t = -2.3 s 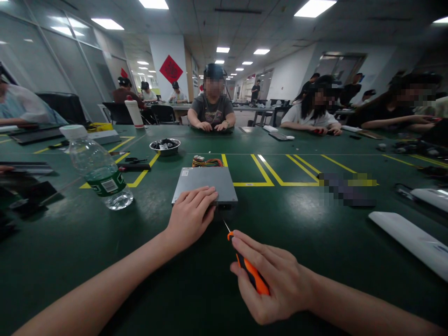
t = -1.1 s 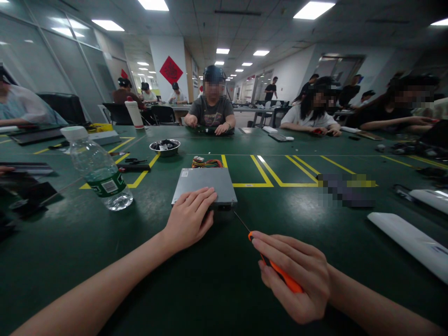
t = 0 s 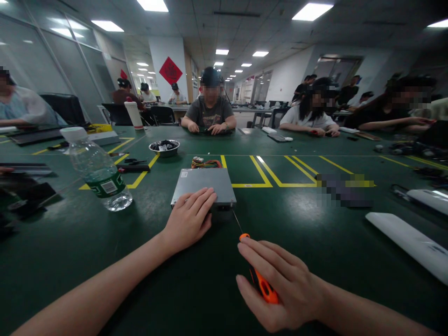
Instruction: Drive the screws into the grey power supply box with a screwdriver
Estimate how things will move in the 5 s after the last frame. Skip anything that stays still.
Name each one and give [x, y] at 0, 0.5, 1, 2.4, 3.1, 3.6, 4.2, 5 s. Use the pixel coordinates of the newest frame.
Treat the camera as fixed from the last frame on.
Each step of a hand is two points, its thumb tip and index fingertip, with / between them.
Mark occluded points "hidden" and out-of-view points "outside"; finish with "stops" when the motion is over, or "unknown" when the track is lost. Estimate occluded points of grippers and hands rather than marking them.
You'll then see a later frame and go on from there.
orange and black screwdriver: [252, 255] [248, 255] [248, 255] [245, 261] stops
left hand: [209, 214]/[218, 196] [209, 214]/[218, 195] [209, 214]/[219, 196] [210, 218]/[220, 198] [212, 234]/[228, 219] [214, 234]/[231, 212] unknown
right hand: [248, 280]/[236, 266] [247, 284]/[239, 287] [248, 285]/[244, 286] [244, 250]/[235, 248] stops

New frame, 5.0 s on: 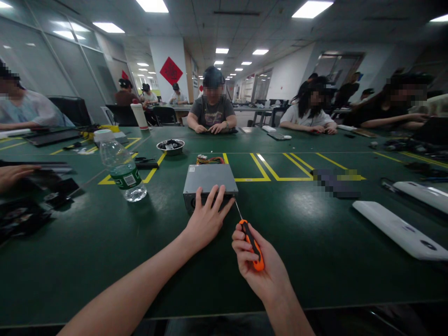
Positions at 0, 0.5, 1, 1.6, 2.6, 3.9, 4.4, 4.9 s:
orange and black screwdriver: [249, 233] [247, 234] [247, 235] [240, 246] [231, 236] [226, 235] stops
left hand: [221, 217]/[235, 199] [221, 217]/[235, 199] [221, 217]/[234, 199] [216, 211]/[233, 201] [209, 202]/[217, 187] stops
right hand: [246, 229]/[240, 225] [245, 229]/[237, 224] [246, 228]/[240, 226] [239, 237]/[232, 240] [230, 227]/[225, 228] [226, 227]/[222, 229] [226, 227]/[217, 226] [227, 228]/[217, 227]

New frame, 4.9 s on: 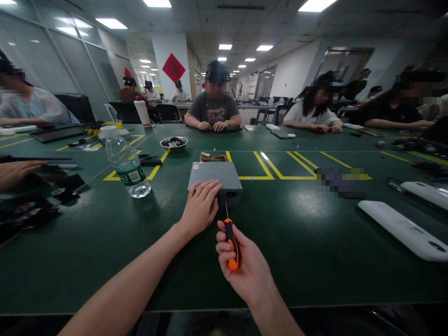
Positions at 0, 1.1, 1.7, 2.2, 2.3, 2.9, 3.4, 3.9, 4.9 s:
orange and black screwdriver: [230, 232] [232, 233] [232, 233] [233, 233] [232, 233] [235, 232] [246, 236] [253, 230] [250, 233]
right hand: [232, 226]/[222, 224] [232, 227]/[224, 225] [233, 226]/[226, 225] [233, 225]/[227, 225] [233, 226]/[229, 226] [235, 226]/[228, 225] [246, 228]/[241, 229] [253, 225]/[249, 225] [250, 228]/[250, 228]

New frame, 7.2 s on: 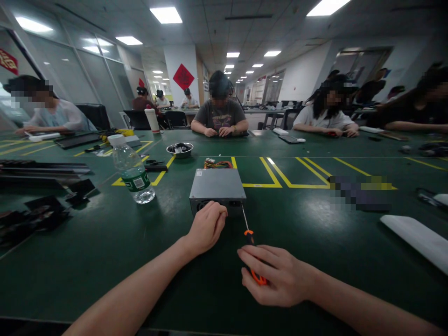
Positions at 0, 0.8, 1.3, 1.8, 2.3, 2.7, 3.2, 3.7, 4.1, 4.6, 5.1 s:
orange and black screwdriver: [251, 244] [250, 243] [260, 239] [267, 234] [268, 238] [273, 234] [272, 238] [268, 243] [270, 239] [270, 240] [270, 256]
left hand: [222, 214]/[227, 218] [209, 210]/[212, 220] [217, 207]/[224, 192] [218, 207]/[227, 194] [219, 209]/[227, 197] [225, 215]/[231, 195] [234, 222]/[245, 208] [235, 223]/[244, 209] [234, 224]/[244, 211] [234, 224]/[244, 209] [225, 226]/[238, 221]
right hand: [254, 280]/[242, 284] [253, 278]/[244, 278] [256, 262]/[256, 259] [266, 243]/[264, 245] [269, 253]/[268, 256] [276, 248]/[272, 247] [275, 249]/[268, 249] [272, 254]/[264, 254] [274, 251]/[265, 250] [271, 254]/[267, 257] [282, 273]/[266, 268]

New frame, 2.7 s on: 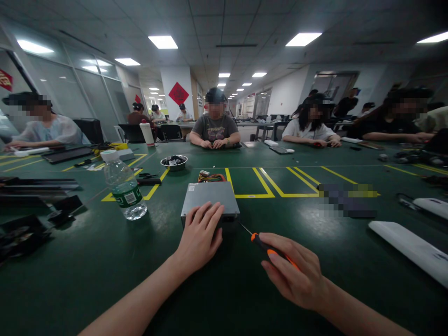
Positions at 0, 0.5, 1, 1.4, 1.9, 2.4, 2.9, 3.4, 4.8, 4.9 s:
orange and black screwdriver: [265, 246] [265, 250] [261, 256] [263, 252] [263, 253] [262, 271] [247, 260] [244, 259] [231, 264] [230, 266]
left hand: [219, 228]/[224, 207] [228, 236]/[238, 220] [229, 237]/[238, 221] [228, 238]/[237, 223] [228, 238]/[238, 222] [219, 241]/[233, 234] [216, 239]/[222, 241] [216, 239]/[222, 241] [213, 227]/[225, 213] [212, 226]/[221, 209]
right hand: [269, 261]/[265, 260] [268, 263]/[262, 263] [266, 268]/[257, 268] [267, 265]/[258, 264] [265, 268]/[260, 272] [275, 288]/[259, 284] [251, 273]/[241, 264] [247, 273]/[235, 264] [231, 305]/[224, 297] [227, 311]/[224, 296]

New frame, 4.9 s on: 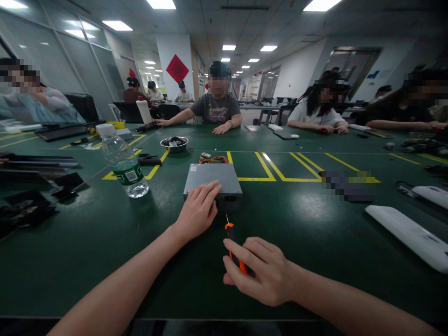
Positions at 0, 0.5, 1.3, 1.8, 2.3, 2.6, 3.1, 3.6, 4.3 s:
right hand: [229, 276]/[227, 265] [230, 264]/[227, 256] [229, 277]/[223, 261] [232, 268]/[223, 260] [232, 264]/[224, 260] [235, 260]/[228, 258] [236, 263]/[230, 260] [234, 262]/[228, 259] [237, 258]/[233, 257]

